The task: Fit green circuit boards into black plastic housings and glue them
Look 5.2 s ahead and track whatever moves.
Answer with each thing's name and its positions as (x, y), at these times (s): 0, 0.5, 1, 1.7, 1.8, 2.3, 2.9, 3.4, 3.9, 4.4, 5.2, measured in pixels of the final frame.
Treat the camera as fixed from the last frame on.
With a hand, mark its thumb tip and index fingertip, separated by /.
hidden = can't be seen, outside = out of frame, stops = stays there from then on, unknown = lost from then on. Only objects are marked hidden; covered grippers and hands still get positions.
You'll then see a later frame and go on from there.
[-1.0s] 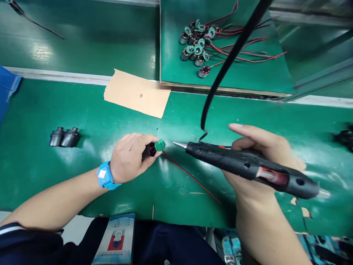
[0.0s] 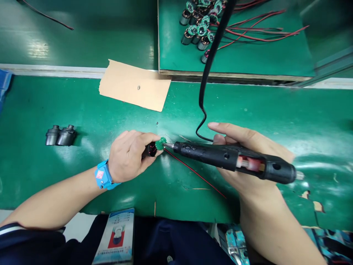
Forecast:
black hot glue gun: (232, 158) (186, 114) (158, 100) stops
green circuit board with red and black wires: (161, 144) (163, 150) (161, 149) (177, 148) (176, 149) (175, 151) (175, 150) (167, 152) (164, 151) (160, 151) (164, 155)
black plastic housing: (151, 149) (150, 156) (149, 155) (157, 156) (157, 156) (162, 160) (164, 159) (161, 152) (159, 151) (156, 150) (161, 155)
left hand: (162, 151)/(159, 139) (163, 157)/(159, 146) (163, 158)/(159, 145) (167, 166)/(166, 162) (168, 166)/(165, 161) (172, 169)/(166, 160) (164, 165)/(171, 147) (166, 160)/(172, 144) (169, 155)/(171, 149) (163, 153)/(165, 144) (172, 170)/(174, 152)
right hand: (220, 141)/(209, 128) (182, 124)/(185, 103) (168, 153)/(157, 143) (186, 153)/(180, 155) (185, 155)/(181, 156) (182, 156)/(180, 159) (184, 155)/(179, 154) (188, 164)/(176, 155) (181, 166)/(169, 157) (174, 161)/(172, 160) (172, 163)/(168, 155)

